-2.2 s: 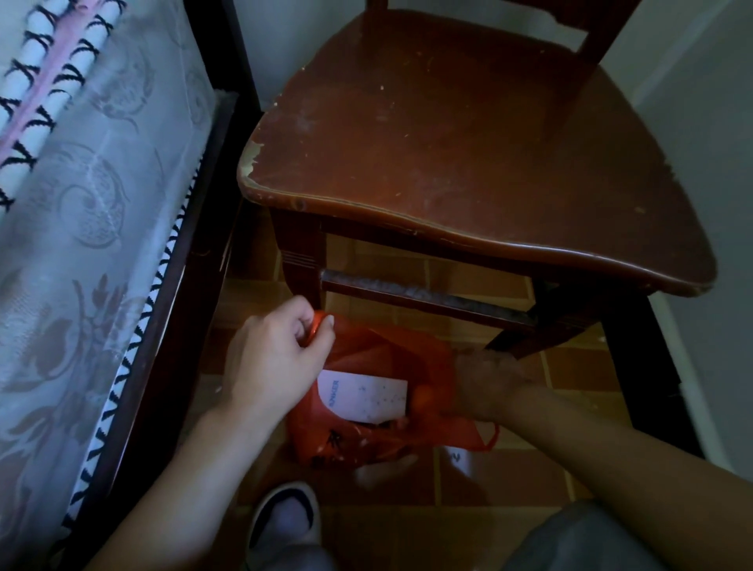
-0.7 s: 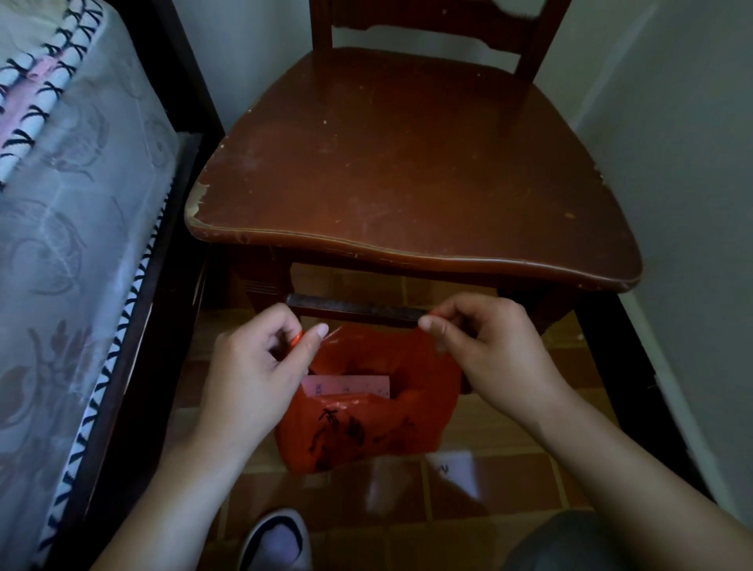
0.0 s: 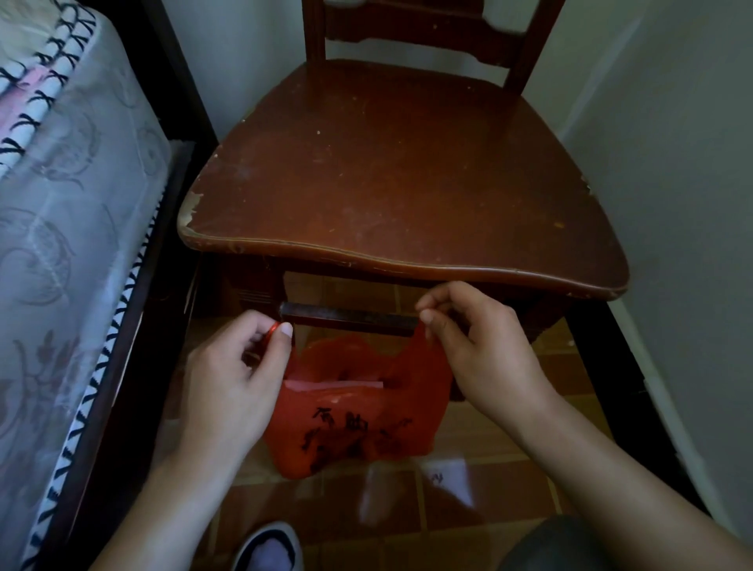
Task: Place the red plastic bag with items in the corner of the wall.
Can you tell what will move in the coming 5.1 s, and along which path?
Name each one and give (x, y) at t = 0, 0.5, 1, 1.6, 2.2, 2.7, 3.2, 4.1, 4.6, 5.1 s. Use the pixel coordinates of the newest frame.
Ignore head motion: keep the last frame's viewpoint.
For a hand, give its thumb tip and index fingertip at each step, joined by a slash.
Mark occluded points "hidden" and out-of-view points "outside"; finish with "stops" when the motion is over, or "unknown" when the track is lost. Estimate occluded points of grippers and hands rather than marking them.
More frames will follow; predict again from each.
red plastic bag with items: (356, 404) (377, 398) (407, 358) (633, 246) hidden hidden hidden hidden hidden hidden
left hand: (287, 324)/(283, 348) (310, 322)/(306, 340) (371, 319)/(361, 338) (425, 227)/(406, 244) unknown
right hand: (430, 313)/(421, 316) (442, 333)/(451, 348) (447, 316)/(450, 335) outside unknown

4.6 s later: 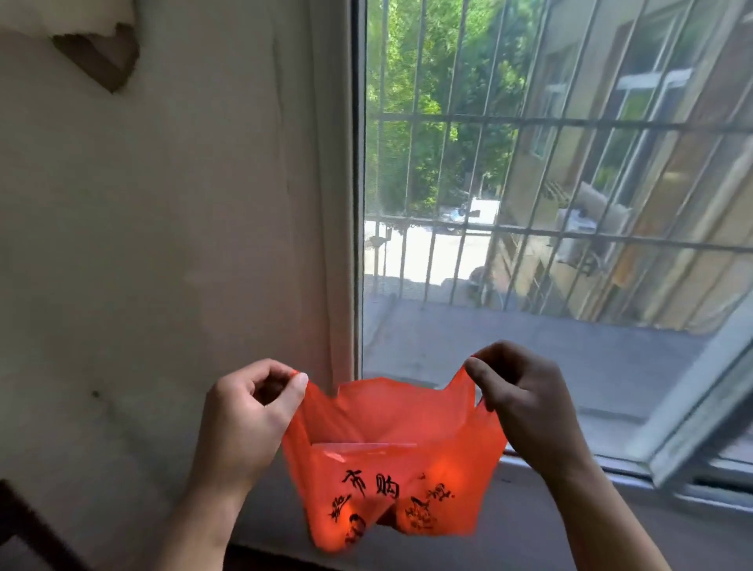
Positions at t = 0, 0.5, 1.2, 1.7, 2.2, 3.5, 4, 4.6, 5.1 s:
red plastic bag with items: (394, 461) (595, 537) outside outside outside hidden hidden hidden hidden
left hand: (303, 376)/(303, 391) (486, 392)/(493, 405) outside outside outside unknown
right hand: (466, 361)/(470, 378) (683, 411)/(697, 436) outside outside outside unknown

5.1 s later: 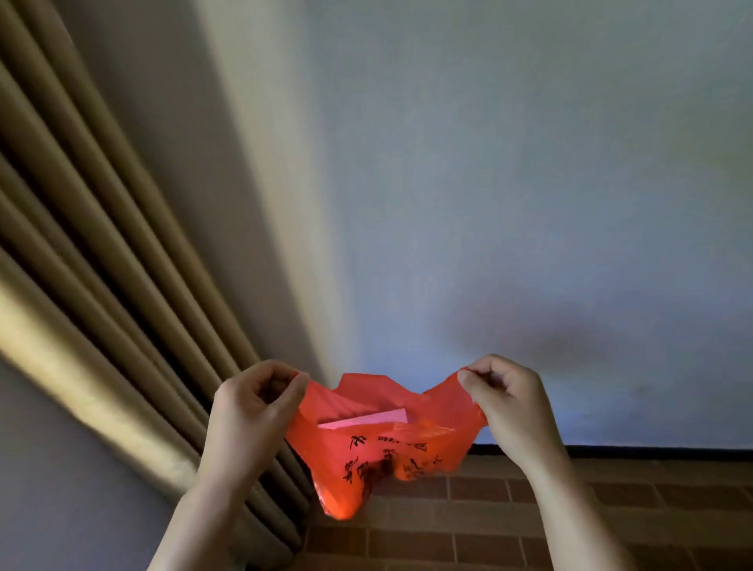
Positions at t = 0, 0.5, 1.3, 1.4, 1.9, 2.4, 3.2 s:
red plastic bag with items: (379, 436) (353, 381) (334, 337) (339, 345) (358, 397) (374, 425) (377, 433)
left hand: (303, 377)/(307, 387) (299, 322)/(300, 329) (301, 329)/(299, 331) (306, 335)/(305, 337) (336, 396)/(333, 399) (354, 428)/(352, 431) (368, 442)/(369, 432)
right hand: (462, 372)/(463, 389) (417, 326)/(413, 331) (378, 328)/(375, 330) (382, 333)/(378, 334) (385, 395)/(384, 397) (396, 425)/(396, 427) (389, 436)/(393, 432)

